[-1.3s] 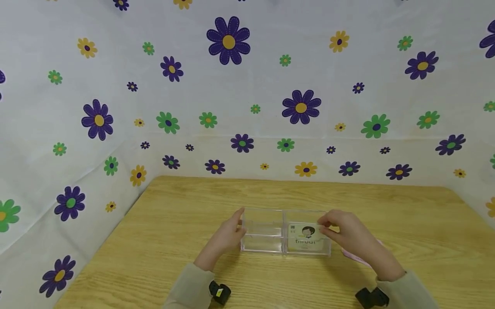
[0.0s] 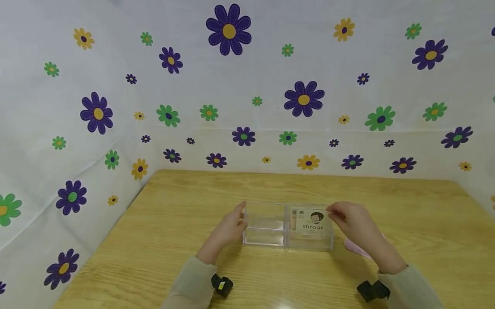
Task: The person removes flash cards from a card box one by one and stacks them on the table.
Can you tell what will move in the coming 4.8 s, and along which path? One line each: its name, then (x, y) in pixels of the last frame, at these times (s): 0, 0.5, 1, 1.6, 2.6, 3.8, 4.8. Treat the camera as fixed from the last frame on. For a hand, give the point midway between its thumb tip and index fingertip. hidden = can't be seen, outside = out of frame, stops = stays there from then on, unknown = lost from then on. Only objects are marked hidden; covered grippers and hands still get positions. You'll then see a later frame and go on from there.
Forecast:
pale yellow "throat" flash card: (312, 222) (315, 217) (318, 213) (330, 216) (351, 219) (361, 224) (365, 230)
right hand: (315, 210) (321, 203) (326, 201) (335, 201) (355, 205) (365, 212) (367, 217)

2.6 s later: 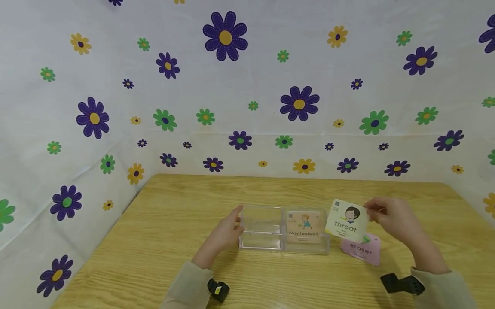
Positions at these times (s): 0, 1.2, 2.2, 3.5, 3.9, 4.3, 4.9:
pale yellow "throat" flash card: (347, 221) (357, 227) (360, 232) (362, 240) stops
right hand: (351, 207) (361, 215) (363, 219) (362, 226) stops

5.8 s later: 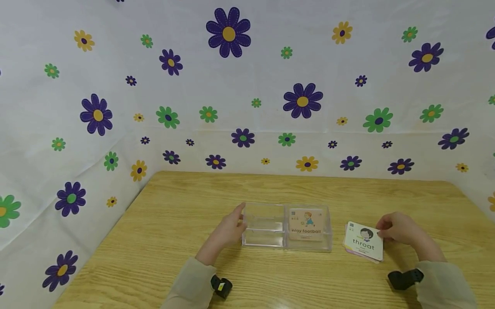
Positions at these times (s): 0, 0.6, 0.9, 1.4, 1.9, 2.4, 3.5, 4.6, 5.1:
right hand: (363, 228) (362, 229) (363, 227) (358, 216) (339, 210) (319, 212) (311, 219) (310, 222) (315, 211)

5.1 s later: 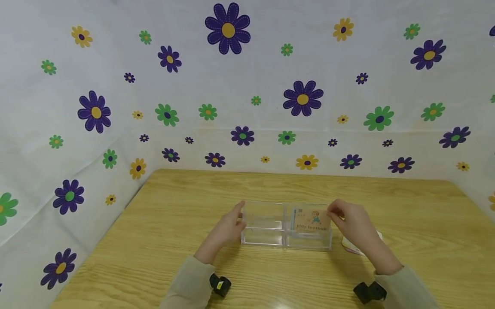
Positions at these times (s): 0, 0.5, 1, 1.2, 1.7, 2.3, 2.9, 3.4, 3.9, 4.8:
peach "play football" flash card: (311, 221) (315, 215) (329, 211) (339, 214) (356, 218) (360, 223) (362, 234) (362, 237) stops
right hand: (315, 210) (320, 205) (336, 201) (344, 201) (360, 204) (364, 208) (365, 216) (364, 222) stops

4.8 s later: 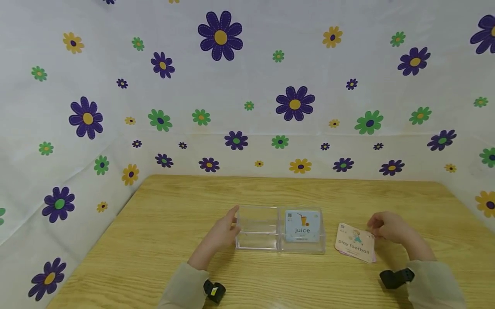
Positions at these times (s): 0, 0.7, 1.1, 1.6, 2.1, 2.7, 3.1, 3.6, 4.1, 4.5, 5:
light blue "juice" flash card: (302, 227) (302, 227) (302, 227) (302, 227) (303, 227) (303, 227) (303, 229) (304, 229) (305, 229) (307, 223) (309, 218)
right hand: (356, 225) (329, 211) (316, 207) (307, 206) (302, 212) (303, 214) (303, 215) (303, 214) (307, 213) (309, 210) (311, 208)

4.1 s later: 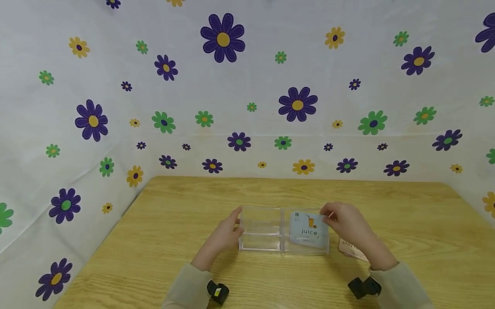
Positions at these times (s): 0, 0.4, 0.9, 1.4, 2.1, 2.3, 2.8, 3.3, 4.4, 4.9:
light blue "juice" flash card: (309, 230) (310, 224) (312, 219) (320, 214) (346, 219) (349, 219) (358, 230) (360, 237) (361, 242) (361, 242)
right hand: (310, 214) (312, 211) (314, 208) (323, 204) (346, 203) (350, 204) (356, 212) (359, 220) (360, 227) (359, 228)

